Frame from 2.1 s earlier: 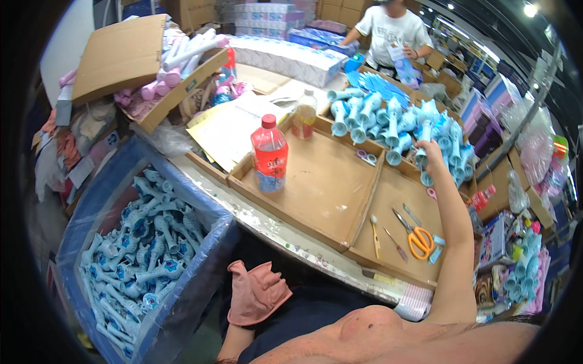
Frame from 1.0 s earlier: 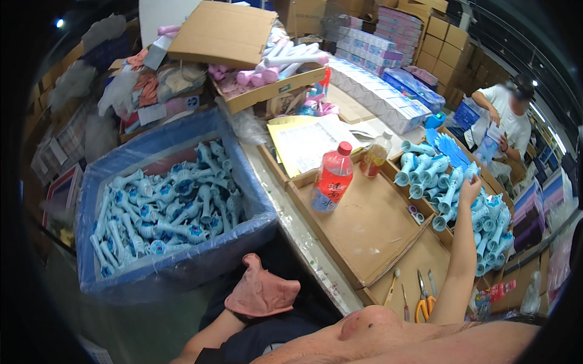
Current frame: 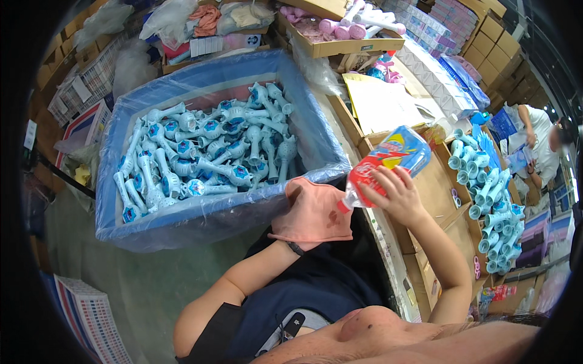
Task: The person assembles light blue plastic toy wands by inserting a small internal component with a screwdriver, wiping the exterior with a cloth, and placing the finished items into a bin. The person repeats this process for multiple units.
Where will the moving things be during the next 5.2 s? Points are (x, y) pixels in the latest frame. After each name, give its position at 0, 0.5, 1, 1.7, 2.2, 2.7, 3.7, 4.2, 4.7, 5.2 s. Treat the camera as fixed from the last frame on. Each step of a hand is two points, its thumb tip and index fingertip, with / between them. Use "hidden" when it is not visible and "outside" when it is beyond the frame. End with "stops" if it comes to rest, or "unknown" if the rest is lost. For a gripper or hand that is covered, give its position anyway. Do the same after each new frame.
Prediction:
pink cloth: (312, 214) (308, 205) (234, 164) (165, 157) (155, 152) (162, 151) (162, 153) (162, 155) (184, 163) (278, 183)
red-labeled plastic bottle: (389, 166) (393, 158) (408, 140) stops
light blue toy wand: hidden hidden hidden hidden (218, 165) (222, 132) (214, 125) (206, 94) (225, 45) (319, 160)
left hand: (349, 214)/(332, 214) (323, 186)/(321, 176) (220, 129)/(254, 132) (148, 140)/(169, 129) (142, 133)/(161, 132) (155, 132)/(172, 127) (152, 133)/(168, 142) (150, 138)/(165, 147) (169, 144)/(201, 134) (264, 152)/(299, 156)
right hand: (378, 190)/(361, 184) (386, 178)/(372, 167) (404, 137)/(437, 137) (219, 207)/(210, 189) (257, 197)/(265, 190) (225, 203)/(223, 194) (274, 157)/(268, 135) (277, 126)/(287, 122) (292, 92)/(287, 92) (344, 241)/(325, 219)

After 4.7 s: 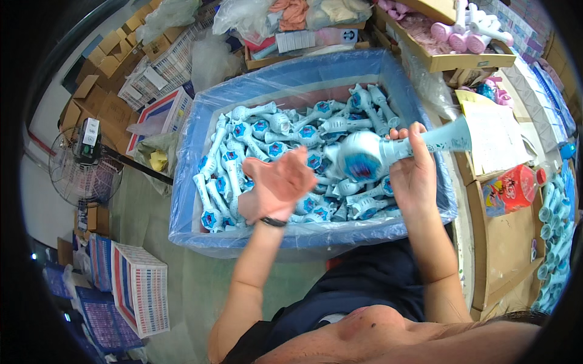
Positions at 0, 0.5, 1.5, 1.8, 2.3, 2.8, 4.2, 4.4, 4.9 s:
pink cloth: (278, 184) (386, 233) (387, 213) (411, 243) (406, 264) (420, 259) (412, 276) (401, 295) (394, 295)
light blue toy wand: (394, 151) (452, 276) (453, 269) (469, 294) (466, 303) (457, 319) (488, 306) (482, 327) (462, 326)
left hand: (260, 161)/(298, 152) (378, 198)/(413, 204) (414, 191)/(436, 199) (433, 225)/(453, 223) (427, 239)/(449, 261) (442, 253)/(443, 251) (429, 298)/(449, 280) (415, 295)/(433, 289) (405, 310)/(422, 292)
right hand: (418, 131)/(411, 127) (429, 293)/(417, 263) (391, 275)/(404, 274) (388, 284)/(398, 278) (389, 293)/(395, 283) (402, 328)/(415, 324) (436, 300)/(441, 293) (454, 326)/(467, 310) (441, 327)/(445, 317)

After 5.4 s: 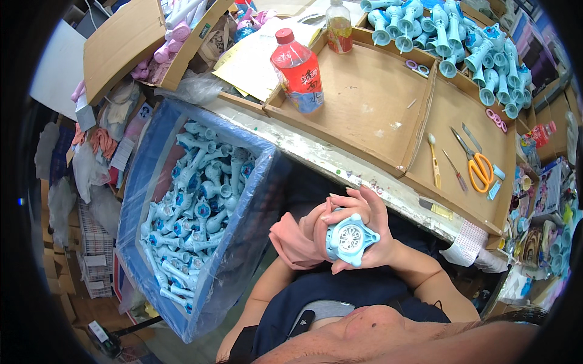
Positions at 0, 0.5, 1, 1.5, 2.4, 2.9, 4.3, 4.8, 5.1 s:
pink cloth: (297, 240) (303, 248) (306, 242) (320, 248) (323, 239) (315, 229) (290, 228) (280, 231) (282, 228)
light blue toy wand: (348, 240) (337, 240) (351, 220) (360, 200) (360, 189) (357, 184) (479, 41) (461, 26) (461, 26)
light blue toy wand: hidden hidden hidden hidden hidden hidden hidden (494, 51) (471, 30)
left hand: (336, 228)/(348, 211) (344, 251)/(336, 230) (362, 247)/(360, 221) (356, 243)/(362, 231) (358, 217)/(363, 234) (353, 217)/(348, 220) (287, 198)/(300, 208) (262, 203)/(292, 210) (267, 199)/(299, 204)
right hand: (335, 281)/(357, 185) (362, 218)/(336, 219) (329, 248)/(375, 178) (370, 153)/(373, 126) (389, 177)/(357, 157) (353, 195)/(348, 185) (472, 46)/(471, 57) (476, 47)/(480, 46) (450, 33)/(461, 32)

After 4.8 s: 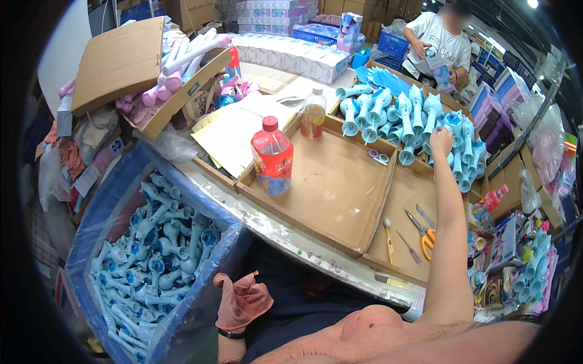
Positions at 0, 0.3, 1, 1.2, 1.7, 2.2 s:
pink cloth: (242, 300) (244, 298) (253, 287) (283, 283) (293, 283) (299, 292)
light blue toy wand: (451, 133) (432, 115) (454, 120) (438, 188) (368, 278) (369, 271)
left hand: (225, 273)/(255, 282) (230, 269)/(261, 277) (260, 262)/(282, 264) (291, 253)/(313, 265) (297, 253)/(316, 258) (325, 274)/(329, 277)
right hand: (434, 131)/(438, 129) (413, 119)/(422, 118) (445, 124)/(444, 117) (433, 192)/(430, 172) (340, 274)/(355, 255) (350, 272)/(361, 246)

